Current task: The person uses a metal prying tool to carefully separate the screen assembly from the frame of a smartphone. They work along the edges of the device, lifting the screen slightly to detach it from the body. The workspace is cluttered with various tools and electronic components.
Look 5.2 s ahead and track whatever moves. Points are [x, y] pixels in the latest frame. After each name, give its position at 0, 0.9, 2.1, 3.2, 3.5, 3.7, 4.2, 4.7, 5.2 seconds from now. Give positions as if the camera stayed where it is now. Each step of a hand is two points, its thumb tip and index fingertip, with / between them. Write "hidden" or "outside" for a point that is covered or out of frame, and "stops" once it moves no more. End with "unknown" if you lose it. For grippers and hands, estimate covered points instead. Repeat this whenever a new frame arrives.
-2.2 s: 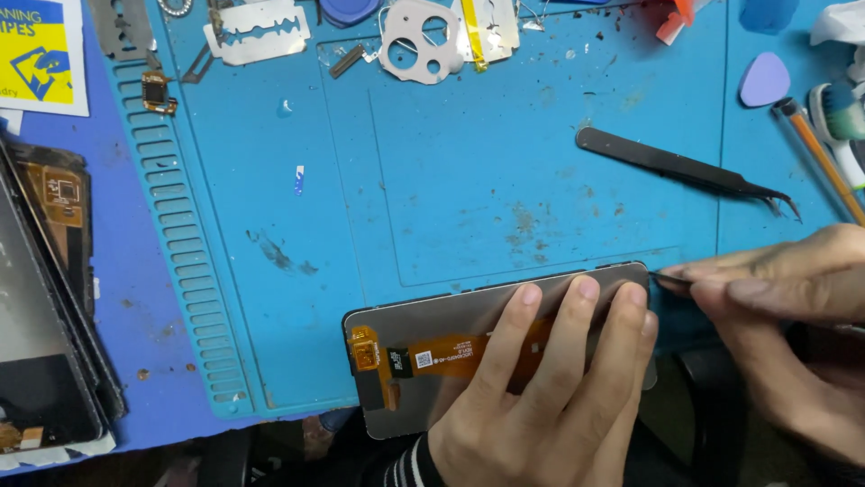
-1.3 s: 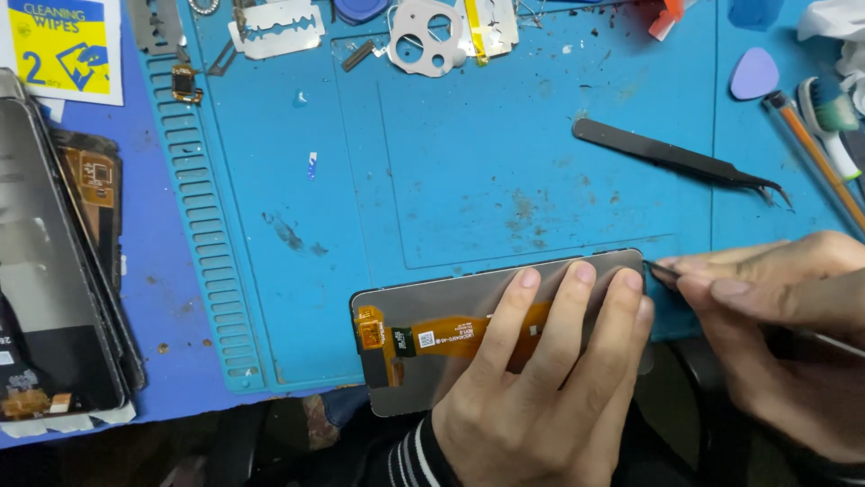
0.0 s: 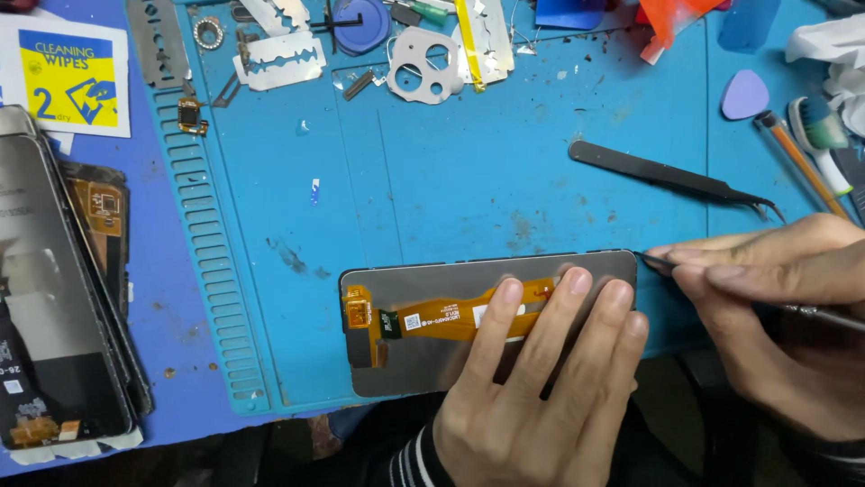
metal prying tool: [770, 303] [750, 292] [750, 308] [755, 322] [759, 330] [755, 341] [755, 315] stops
left hand: [638, 367]/[641, 315] [641, 346]/[644, 309] [633, 355]/[638, 307] [628, 355]/[631, 309] [624, 318]/[629, 307] [616, 328]/[627, 306] [623, 331]/[632, 302] [633, 352]/[635, 302] [629, 341]/[634, 304]
right hand: [685, 258]/[696, 288] [676, 280]/[697, 279] [681, 281]/[700, 273] [671, 259]/[668, 281] [675, 275]/[682, 273] [676, 286]/[674, 293] [667, 260]/[672, 275] [680, 268]/[685, 280] [680, 268]/[693, 270]

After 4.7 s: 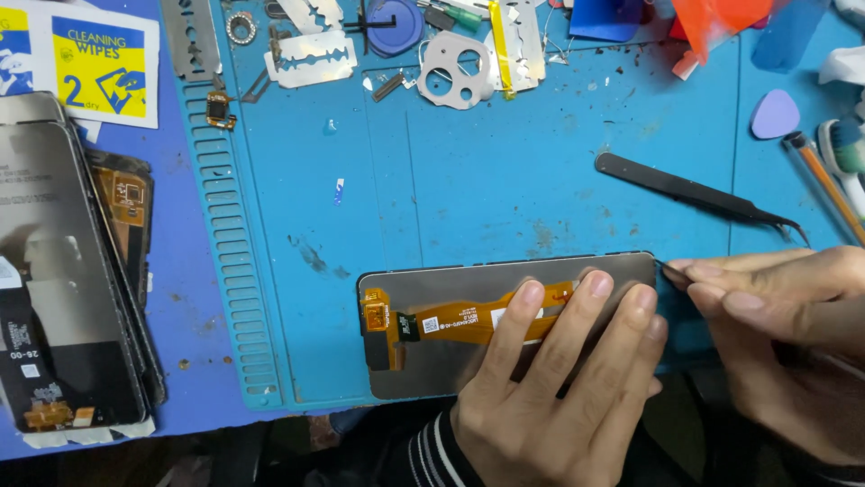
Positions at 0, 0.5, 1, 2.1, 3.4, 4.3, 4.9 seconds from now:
metal prying tool: [781, 338] [787, 340] [790, 323] [772, 273] [779, 258] [777, 261] [783, 255]
left hand: [661, 377]/[661, 323] [657, 365]/[659, 325] [659, 379]/[662, 326] [655, 352]/[673, 326] [652, 375]/[664, 321] stops
right hand: [702, 287]/[707, 300] [703, 288]/[718, 292] [700, 266]/[705, 286] [705, 284]/[685, 276] [700, 241]/[695, 257] [690, 239]/[717, 261] [693, 247]/[735, 243]

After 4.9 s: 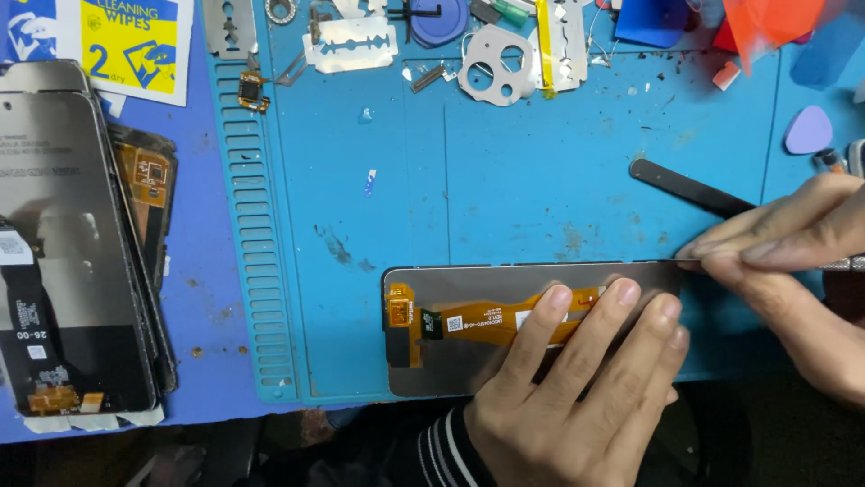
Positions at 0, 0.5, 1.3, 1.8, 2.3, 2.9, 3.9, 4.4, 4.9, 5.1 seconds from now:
metal prying tool: [804, 264] [811, 264] [811, 266] [809, 275] [813, 277] [809, 269] [836, 279] [830, 275] [831, 276] [816, 273]
left hand: [679, 385]/[684, 333] [674, 384]/[683, 329] [675, 381]/[680, 330] [681, 377]/[682, 334] [686, 393]/[692, 337] [687, 394]/[691, 340] [694, 388]/[693, 338] [695, 389]/[692, 337] [691, 380]/[692, 337] [696, 395]/[689, 340]
right hand: [711, 254]/[755, 251] [717, 255]/[767, 251] [715, 252]/[761, 249] [685, 266]/[737, 269] [702, 262]/[756, 260] [690, 249]/[754, 256] [717, 257]/[776, 265] [715, 239]/[767, 271] [716, 256]/[784, 255] [693, 257]/[759, 258]

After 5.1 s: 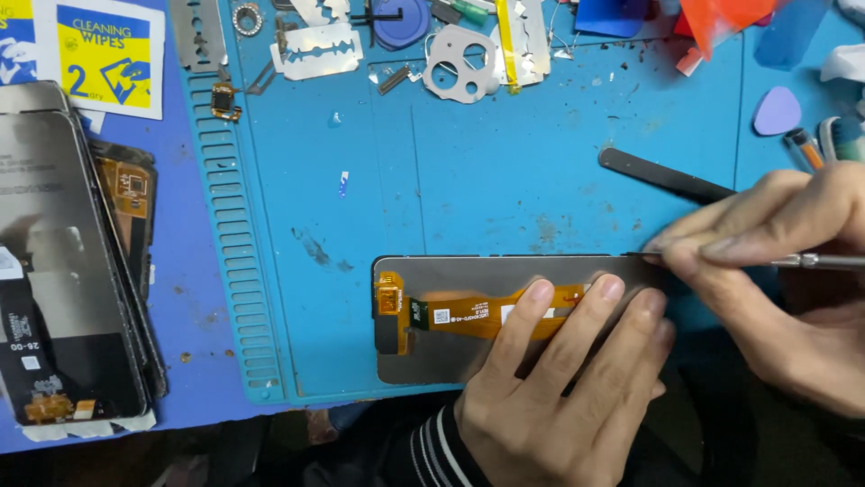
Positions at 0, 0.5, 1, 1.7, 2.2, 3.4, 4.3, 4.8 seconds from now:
metal prying tool: [784, 260] [790, 264] [727, 271] [606, 274] [524, 278] [550, 286] [528, 303] [682, 306]
left hand: [669, 378]/[666, 327] [664, 380]/[667, 332] [657, 377]/[666, 322] [624, 379]/[654, 333] [604, 365]/[637, 327] [600, 380]/[635, 326] [606, 375]/[639, 336] [642, 414]/[670, 348]
right hand: [670, 248]/[731, 247] [686, 234]/[743, 254] [651, 243]/[714, 255] [583, 267]/[610, 264] [546, 254]/[587, 259] [573, 253]/[623, 252] [551, 256]/[597, 263] [652, 223]/[674, 265]

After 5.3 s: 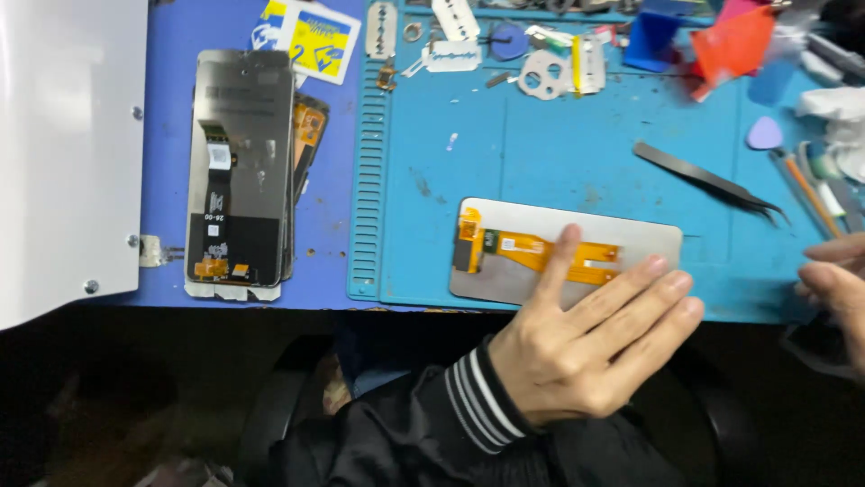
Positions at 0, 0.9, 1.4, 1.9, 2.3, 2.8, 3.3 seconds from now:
metal prying tool: [707, 202] outside stops
phone screen with orange flex cable: [565, 257] [598, 257] stops
crumpled white wipe: [835, 115] [835, 115] outside outside [711, 331] [685, 287] [562, 338]
left hand: [669, 327]/[697, 308] [638, 346]/[657, 338] [583, 349]/[600, 336] [619, 356]/[646, 320] [707, 365]/[789, 346] [693, 388]/[776, 339] [535, 379]/[540, 370]
right hand: [811, 266]/[809, 258] outside outside outside [813, 367]/[790, 342] [711, 306]/[718, 253] [597, 378]/[596, 325]

